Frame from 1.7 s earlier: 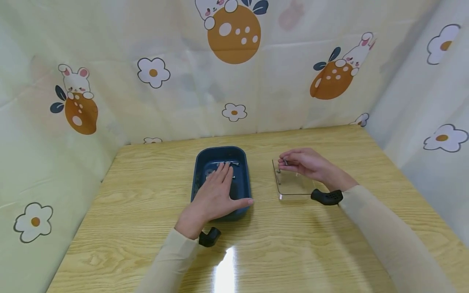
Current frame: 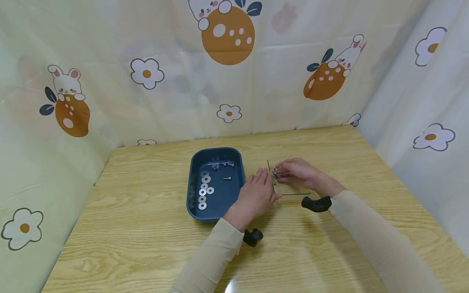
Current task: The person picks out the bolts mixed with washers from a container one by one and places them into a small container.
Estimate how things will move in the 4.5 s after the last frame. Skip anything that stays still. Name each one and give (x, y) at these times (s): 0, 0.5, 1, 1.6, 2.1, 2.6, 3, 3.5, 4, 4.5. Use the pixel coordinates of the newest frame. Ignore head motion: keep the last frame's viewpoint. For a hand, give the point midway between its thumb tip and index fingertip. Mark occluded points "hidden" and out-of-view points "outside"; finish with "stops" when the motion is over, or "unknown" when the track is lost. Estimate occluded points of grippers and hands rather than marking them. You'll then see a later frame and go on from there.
slim silver bolt: (227, 178) (227, 178) (227, 178) (227, 178) (227, 178) (227, 178) (227, 178) (227, 178) (222, 179) (218, 179)
right hand: (283, 166) (284, 163) (283, 157) (272, 153) (258, 155) (244, 158) (234, 160) (231, 170) (230, 172) (226, 173)

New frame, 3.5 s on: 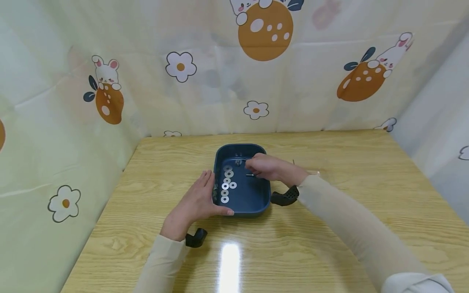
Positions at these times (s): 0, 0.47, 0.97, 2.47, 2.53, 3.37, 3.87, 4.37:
slim silver bolt: (250, 175) (246, 176) (241, 175) hidden hidden hidden hidden (230, 172)
right hand: (257, 168) (255, 170) (250, 170) (232, 167) (232, 167) (226, 170) (230, 169) (237, 167)

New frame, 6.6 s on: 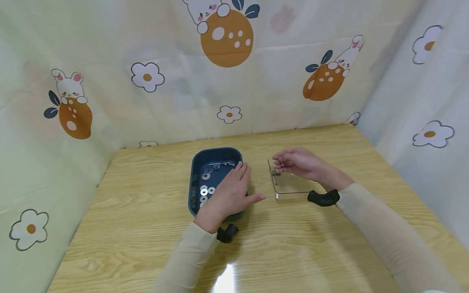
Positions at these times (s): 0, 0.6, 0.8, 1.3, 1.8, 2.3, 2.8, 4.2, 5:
slim silver bolt: (281, 165) (286, 173) (282, 174) (281, 176) (279, 182) stops
right hand: (282, 159) (286, 167) (286, 168) (286, 168) (291, 167) (295, 168) (294, 168) (260, 178) (246, 186)

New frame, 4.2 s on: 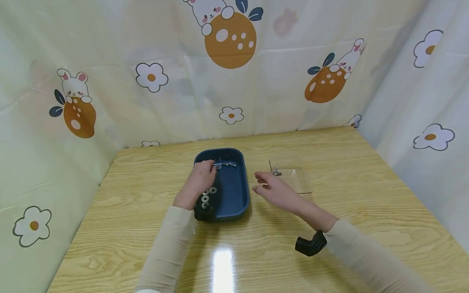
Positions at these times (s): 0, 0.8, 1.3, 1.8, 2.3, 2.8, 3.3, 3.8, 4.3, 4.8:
short silver bolt: (219, 166) (219, 166) (219, 166) (219, 167) hidden hidden hidden hidden (237, 160) (244, 154)
left hand: (224, 163) (223, 166) (222, 167) (227, 167) (230, 167) (234, 168) (235, 166) (239, 163) (245, 157) (252, 151)
right hand: (261, 178) (248, 186) (247, 188) unknown

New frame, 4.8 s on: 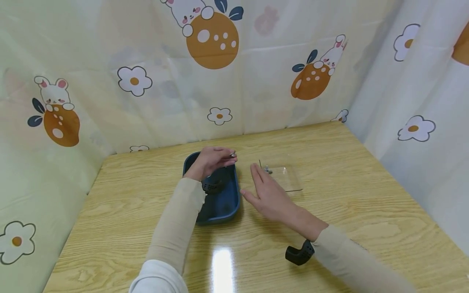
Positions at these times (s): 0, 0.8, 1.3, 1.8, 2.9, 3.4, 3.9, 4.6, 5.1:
short silver bolt: (233, 155) (255, 157) (270, 162) (278, 169) (286, 174) stops
left hand: (241, 151) (264, 152) (279, 157) (286, 163) (283, 160) (267, 152) (248, 147) (227, 150) (224, 156)
right hand: (254, 176) (295, 170) (296, 171) (297, 172) (296, 171) (295, 168) (275, 168) (247, 181) (238, 187)

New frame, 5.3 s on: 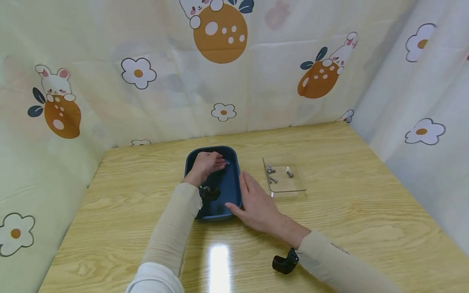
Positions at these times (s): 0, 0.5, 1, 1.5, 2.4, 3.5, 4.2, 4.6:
silver bolt: (226, 164) (226, 164) (227, 164) (231, 163) (232, 162) (240, 151) (256, 153) (269, 157)
left hand: (229, 154) (228, 155) (230, 155) (235, 157) (238, 158) (246, 148) (262, 149) (275, 152)

